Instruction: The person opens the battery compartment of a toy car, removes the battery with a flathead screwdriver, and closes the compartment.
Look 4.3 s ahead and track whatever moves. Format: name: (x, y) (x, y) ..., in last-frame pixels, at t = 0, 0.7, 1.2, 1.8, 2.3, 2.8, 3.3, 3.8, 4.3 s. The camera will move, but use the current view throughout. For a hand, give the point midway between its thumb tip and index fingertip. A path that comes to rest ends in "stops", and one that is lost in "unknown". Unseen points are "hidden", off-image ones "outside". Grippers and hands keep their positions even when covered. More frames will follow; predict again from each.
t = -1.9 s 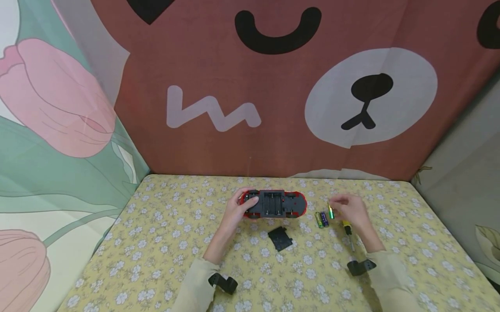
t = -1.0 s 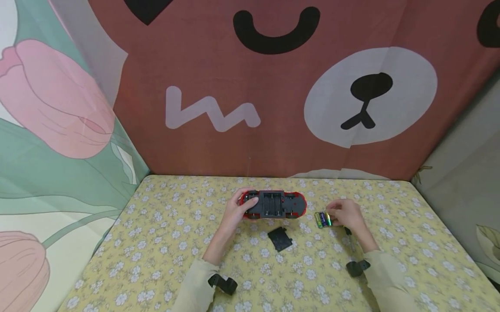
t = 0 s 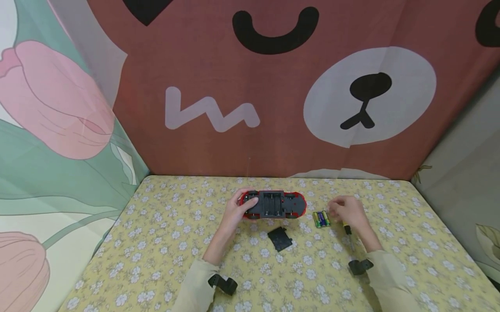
black battery compartment cover: (280, 238) (280, 238) (280, 238) (278, 240) (277, 240) (276, 237) (279, 201) (294, 186) (294, 183)
right hand: (332, 205) (316, 206) (290, 227) (282, 238) (280, 235) (280, 234) (288, 208) (301, 181) (302, 176)

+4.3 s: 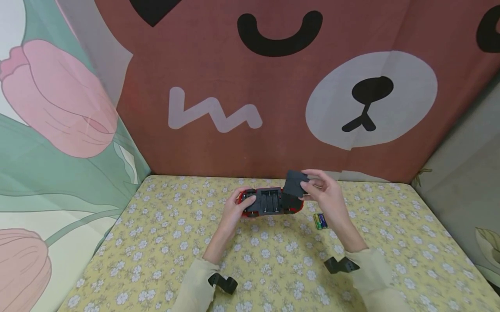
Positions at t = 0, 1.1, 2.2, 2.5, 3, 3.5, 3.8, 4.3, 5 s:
black battery compartment cover: (295, 184) (279, 197) (274, 202) (273, 202) (273, 203) (272, 202) (269, 201) stops
right hand: (304, 177) (287, 188) (280, 194) (279, 195) (279, 196) (280, 194) (278, 193) (278, 193) (286, 189)

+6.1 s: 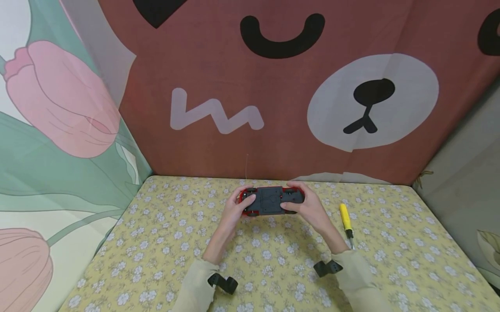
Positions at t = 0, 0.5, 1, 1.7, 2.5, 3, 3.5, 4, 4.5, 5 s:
red toy car: (271, 200) (271, 200) (271, 200) (273, 198) (275, 196) (279, 197) (283, 197) (280, 201) (274, 206) (271, 212)
left hand: (256, 190) (256, 190) (256, 190) (255, 187) (268, 194) (281, 202) (289, 206) (275, 194) (267, 195) (268, 202)
right hand: (286, 193) (286, 193) (287, 193) (292, 192) (296, 188) (298, 188) (299, 185) (294, 189) (286, 194) (284, 202)

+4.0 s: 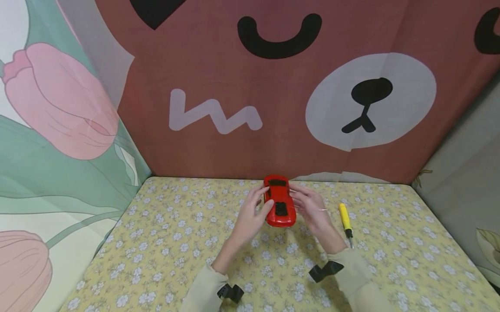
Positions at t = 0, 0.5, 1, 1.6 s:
red toy car: (279, 201) (273, 206) (271, 212) (270, 217)
left hand: (274, 194) (266, 195) (267, 202) (267, 208)
right hand: (293, 189) (285, 194) (283, 202) (281, 207)

